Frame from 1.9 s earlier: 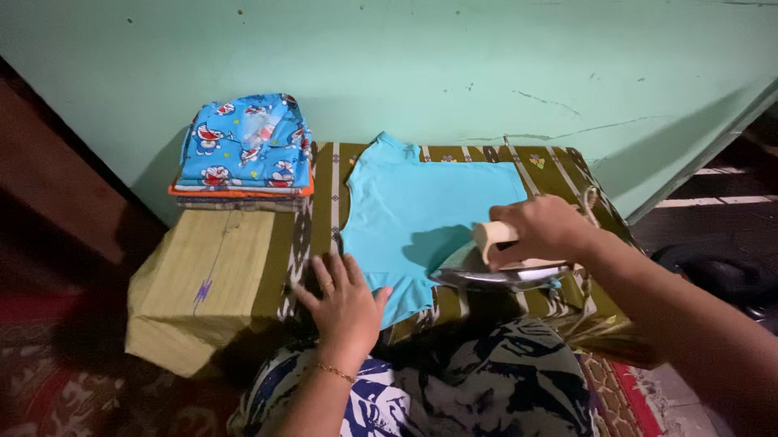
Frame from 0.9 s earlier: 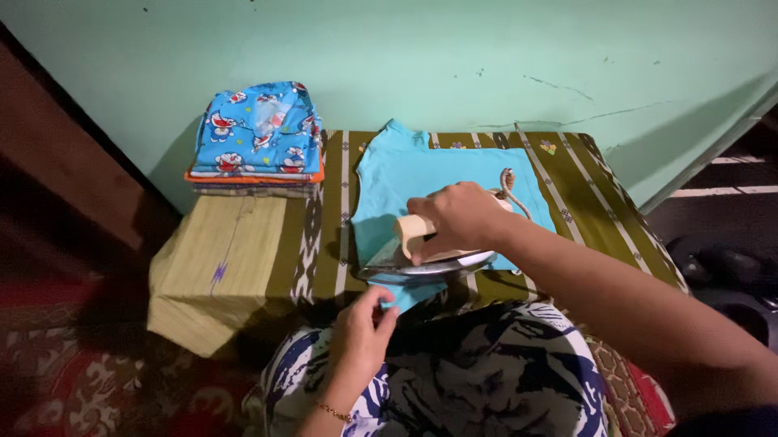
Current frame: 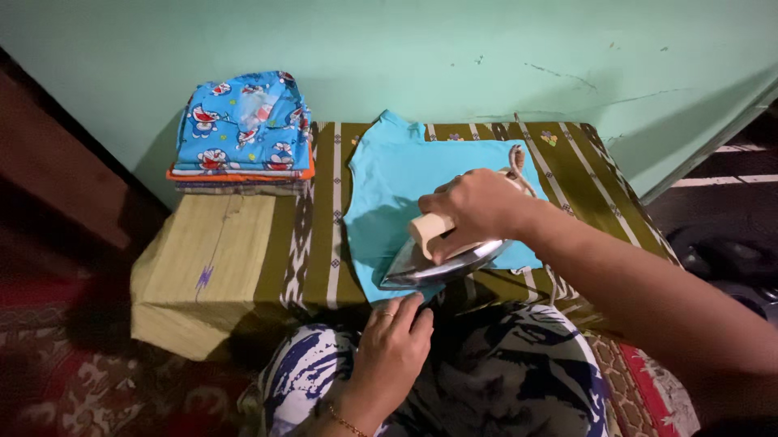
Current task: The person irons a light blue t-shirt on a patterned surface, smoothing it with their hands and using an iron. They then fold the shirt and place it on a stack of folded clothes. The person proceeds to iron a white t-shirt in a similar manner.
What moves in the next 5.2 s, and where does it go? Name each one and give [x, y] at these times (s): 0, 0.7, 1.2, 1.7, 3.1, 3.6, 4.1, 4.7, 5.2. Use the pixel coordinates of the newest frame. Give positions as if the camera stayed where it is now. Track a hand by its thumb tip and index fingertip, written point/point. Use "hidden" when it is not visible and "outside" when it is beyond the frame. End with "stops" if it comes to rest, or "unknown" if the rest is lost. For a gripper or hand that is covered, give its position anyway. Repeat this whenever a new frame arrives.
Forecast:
cream electric iron: [447, 246] [481, 202] [415, 180] [423, 174] [502, 234] [499, 202] [529, 221] [542, 209] [492, 216]
left hand: [430, 333]/[426, 312] [416, 254]/[401, 239] [417, 254]/[373, 213] [406, 217]/[369, 190] [446, 235]/[414, 186] [451, 257]/[431, 202] [485, 220]/[467, 185] [482, 225]/[465, 189] [394, 188]/[387, 172]
right hand: [438, 264]/[426, 216] [457, 199]/[471, 158] [395, 181]/[406, 144] [400, 171]/[417, 139] [486, 180]/[506, 169] [494, 149]/[502, 122] [524, 169]/[537, 141] [535, 160]/[551, 138] [462, 196]/[481, 161]

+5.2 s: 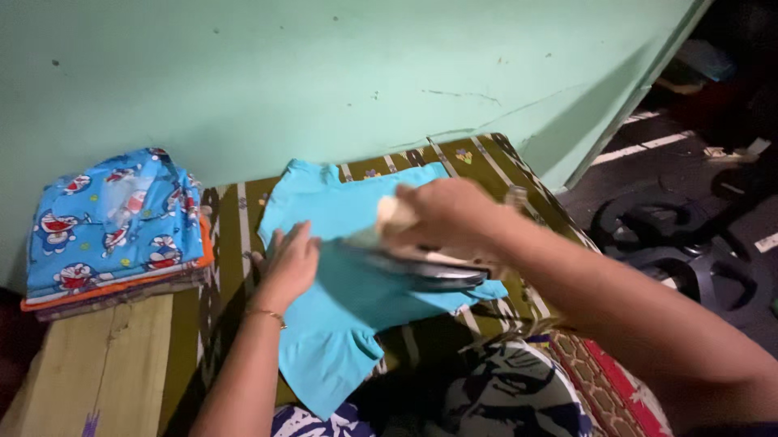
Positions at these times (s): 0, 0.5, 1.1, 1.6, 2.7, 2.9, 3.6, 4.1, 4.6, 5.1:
cream electric iron: [425, 255] [446, 283] [525, 145] [523, 151] stops
light blue t-shirt: [362, 255] [362, 255] [362, 255] [362, 255] [372, 236] [369, 235] [365, 228] [367, 276] [376, 285] [383, 288]
left hand: [319, 240]/[308, 222] [335, 258]/[314, 234] [366, 417]/[365, 361] [329, 388]/[345, 353] [298, 242]/[299, 222] [289, 229]/[296, 221] [300, 305]/[323, 272] [309, 389]/[343, 347] [353, 321]/[321, 279] [304, 225]/[268, 202]
right hand: [388, 244]/[400, 198] [416, 287]/[425, 251] [538, 124]/[546, 121] [538, 152]/[550, 141] [464, 235]/[463, 223] [462, 231]/[465, 220] [461, 277]/[420, 244] [504, 321]/[451, 304] [411, 290]/[399, 248] [435, 219]/[415, 198]

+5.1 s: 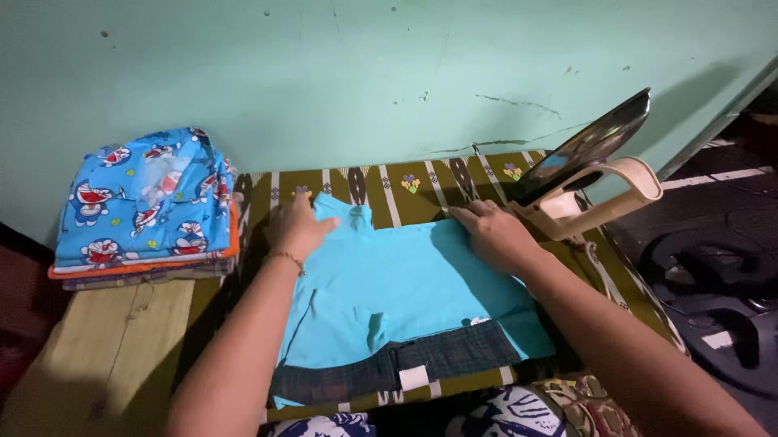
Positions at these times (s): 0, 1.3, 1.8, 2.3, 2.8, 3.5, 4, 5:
cream electric iron: [583, 175] [583, 175] [583, 175] [547, 176] [374, 267] [461, 259] [462, 248] [449, 359]
light blue t-shirt: [407, 297] [405, 316] stops
left hand: [335, 221]/[302, 193] [352, 313]/[343, 270] [378, 317]/[353, 261] [334, 307]/[304, 268] [347, 326]/[275, 281] [347, 333]/[291, 285] [361, 317]/[330, 271] [321, 366]/[325, 322]
right hand: [473, 234]/[454, 208] [447, 293]/[451, 242] [635, 208]/[695, 186] [565, 175]/[579, 150] [343, 285]/[343, 227] [428, 271]/[426, 214] [420, 255]/[426, 200] [410, 384]/[405, 312]

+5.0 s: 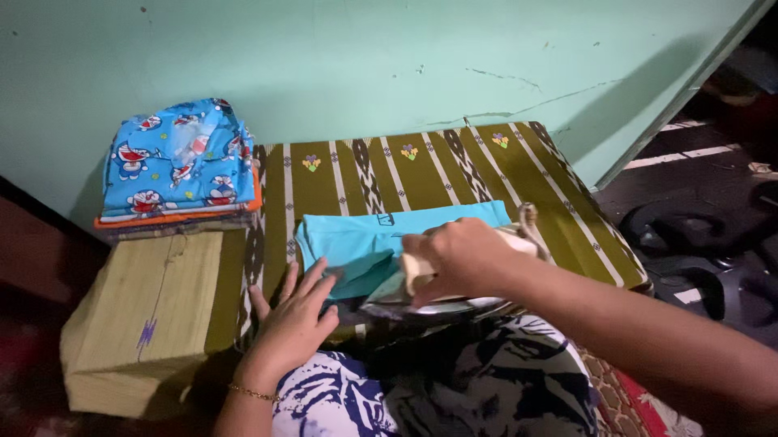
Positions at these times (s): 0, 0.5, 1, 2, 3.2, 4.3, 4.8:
cream electric iron: [447, 288] [523, 251] [488, 275] [523, 268] [515, 263] [379, 224] [372, 218]
left hand: [335, 310]/[336, 276] [348, 285]/[341, 249] [431, 267]/[411, 228] [426, 271]/[414, 230] [407, 270]/[388, 237] [399, 329]/[360, 289] [372, 316]/[360, 282]
right hand: [415, 310]/[409, 254] [502, 225]/[507, 203] [459, 215]/[462, 210] [506, 207]/[511, 204] [497, 198]/[501, 200] [350, 238]/[348, 190] [344, 232]/[339, 186]

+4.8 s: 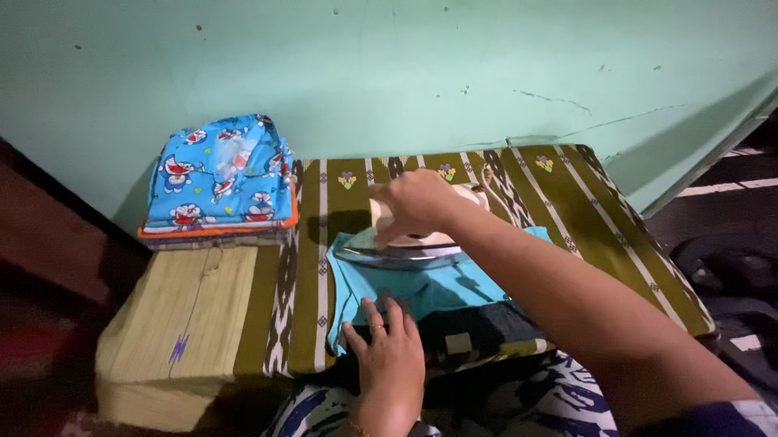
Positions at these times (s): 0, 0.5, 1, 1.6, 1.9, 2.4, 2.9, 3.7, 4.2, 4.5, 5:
cream electric iron: [411, 237] [417, 245] [492, 242] [492, 286] [480, 338] [585, 288] [562, 262] [634, 158] [631, 173] stops
light blue t-shirt: [440, 297] [440, 297] [440, 297] [440, 297] [440, 297] [440, 297] [440, 297] [440, 297] [445, 287] [465, 284] [421, 291]
left hand: [406, 342]/[394, 304] [409, 343]/[397, 311] [427, 364]/[400, 302] [365, 307]/[361, 284] [369, 332]/[375, 302] [412, 283]/[409, 255] [437, 267]/[423, 236] [527, 248]/[515, 233] [535, 239]/[530, 228] [543, 228]/[553, 215] [418, 208]/[437, 201]
right hand: [381, 250]/[378, 200] [385, 258]/[390, 209] [454, 249]/[462, 205] [448, 285]/[463, 243] [443, 351]/[443, 290] [533, 269]/[548, 233] [515, 230]/[536, 220] [665, 142]/[671, 140] [651, 213]/[685, 202] [555, 303]/[574, 293] [471, 313]/[471, 276]

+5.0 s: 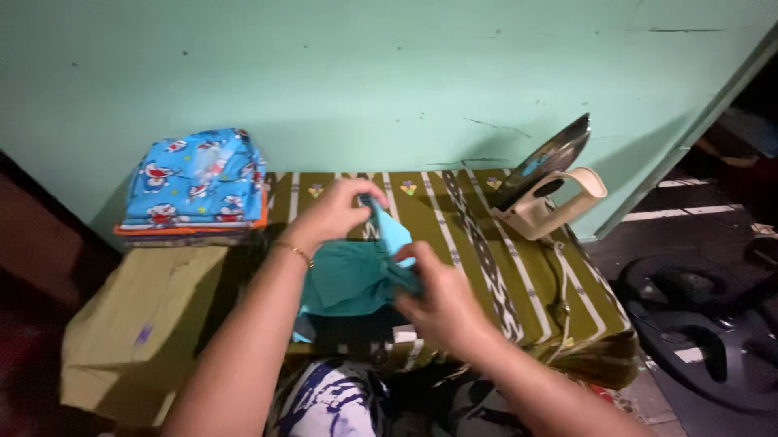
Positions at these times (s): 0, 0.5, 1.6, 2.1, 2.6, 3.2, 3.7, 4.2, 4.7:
cream electric iron: [547, 189] [547, 189] [547, 189] [547, 189] [547, 189] [537, 186] [398, 255] [397, 252] [391, 243]
light blue t-shirt: [362, 279] [356, 283] [381, 285] [383, 289] [378, 285] stops
left hand: [367, 211]/[383, 205] [306, 249]/[325, 246] [376, 282]/[359, 249] [343, 253]/[330, 230] [352, 229]/[358, 204] [400, 323]/[394, 282] [398, 353]/[422, 314] [399, 351]/[420, 320] [400, 352]/[420, 321]
right hand: [400, 295]/[401, 264] [341, 352]/[328, 306] [392, 265]/[396, 226] [412, 274]/[423, 246] [461, 260]/[464, 248] [550, 199]/[570, 182] [376, 264]/[379, 218] [377, 268]/[373, 216] [369, 263]/[371, 216]

